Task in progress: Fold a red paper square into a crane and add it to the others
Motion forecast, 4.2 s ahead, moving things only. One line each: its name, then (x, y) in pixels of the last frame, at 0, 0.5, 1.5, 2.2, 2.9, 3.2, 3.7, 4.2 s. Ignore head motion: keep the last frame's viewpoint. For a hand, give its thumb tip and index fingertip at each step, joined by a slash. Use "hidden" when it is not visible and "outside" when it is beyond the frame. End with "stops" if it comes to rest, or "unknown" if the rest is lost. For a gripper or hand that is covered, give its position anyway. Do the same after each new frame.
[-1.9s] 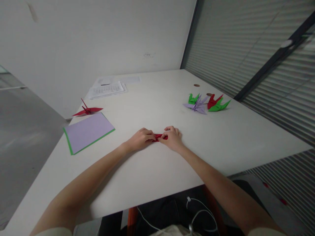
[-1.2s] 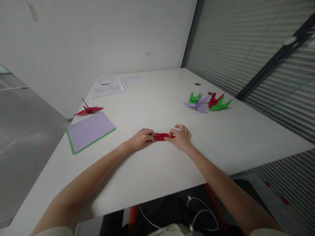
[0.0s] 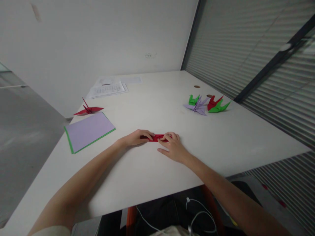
partly folded red paper crane: (157, 138) (159, 138) (155, 124) (152, 127) (153, 128) stops
left hand: (150, 141)/(153, 142) (148, 142)/(150, 146) (141, 122)/(138, 121) (153, 128)/(152, 128) (152, 128)/(154, 129) (151, 128)/(152, 128) (152, 130)/(149, 128) (152, 128)/(148, 125)
right hand: (158, 150)/(157, 143) (166, 147)/(164, 143) (158, 129)/(160, 127) (155, 129)/(152, 127) (155, 129)/(152, 129) (153, 129)/(153, 130) (153, 131)/(152, 132) (155, 128)/(152, 129)

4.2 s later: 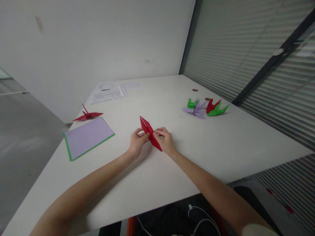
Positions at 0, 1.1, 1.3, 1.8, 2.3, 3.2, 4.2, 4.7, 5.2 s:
partly folded red paper crane: (151, 134) (154, 136) (154, 136) (154, 137) (153, 138) (155, 140) (155, 143) (155, 144) (153, 142)
left hand: (151, 133)/(148, 130) (153, 132)/(155, 133) (153, 132)/(154, 132) (155, 134)/(152, 136) (156, 136)/(153, 136) (159, 139)/(156, 144) (159, 139)/(159, 142) (159, 139)/(160, 144) (156, 135)/(159, 141)

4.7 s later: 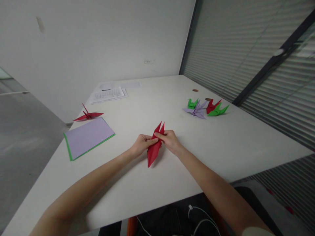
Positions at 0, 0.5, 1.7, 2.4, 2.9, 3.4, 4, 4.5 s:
partly folded red paper crane: (156, 144) (154, 142) (154, 139) (153, 135) (155, 134) (156, 135) (154, 135) (153, 137)
left hand: (159, 139)/(161, 144) (157, 136)/(160, 141) (154, 133)/(152, 124) (150, 131)/(152, 128) (152, 135)/(154, 128) (154, 137)/(154, 132) (153, 133)/(150, 126) (154, 134)/(151, 134)
right hand: (154, 133)/(155, 138) (156, 131)/(157, 138) (154, 134)/(156, 134) (159, 136)/(155, 129) (159, 135)/(157, 131) (159, 136)/(157, 133) (156, 131)/(159, 125) (154, 133)/(155, 132)

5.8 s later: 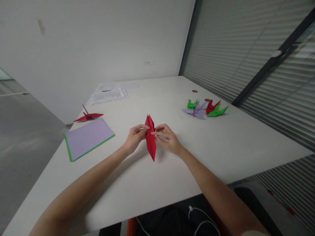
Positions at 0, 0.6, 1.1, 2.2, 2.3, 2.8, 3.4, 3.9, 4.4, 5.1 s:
partly folded red paper crane: (151, 138) (154, 135) (154, 125) (153, 129) (153, 130) (153, 130) (153, 127) stops
left hand: (149, 129)/(148, 129) (152, 135)/(154, 130) (154, 136)/(155, 136) (154, 135)/(152, 136) (154, 136)/(152, 136) (153, 136)/(151, 137) (150, 130)/(154, 133) (149, 129)/(148, 124) (149, 130)/(150, 131) (153, 133)/(154, 133)
right hand: (157, 137)/(151, 134) (159, 134)/(157, 130) (158, 134)/(159, 133) (153, 135)/(154, 134) (153, 135)/(156, 136) (153, 135)/(156, 136) (156, 132)/(157, 126) (155, 136)/(157, 134) (155, 137)/(157, 133) (156, 133)/(158, 131)

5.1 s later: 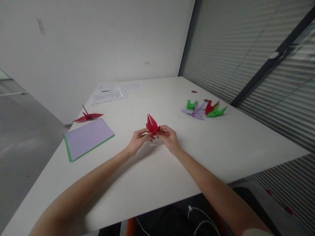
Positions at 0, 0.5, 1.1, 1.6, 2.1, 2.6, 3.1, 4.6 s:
partly folded red paper crane: (153, 127) (154, 134) (153, 129) (152, 132) (152, 136) (150, 140) stops
left hand: (153, 133)/(154, 133) (150, 131)/(151, 132) (154, 135)/(149, 123) (152, 133)/(152, 133) (153, 135)/(155, 137) stops
right hand: (156, 133)/(157, 131) (155, 137)/(156, 134) (155, 134)/(159, 125) (152, 139)/(154, 132) (158, 132)/(158, 125) (156, 134)/(157, 128) (156, 134)/(156, 134) (157, 135)/(156, 135)

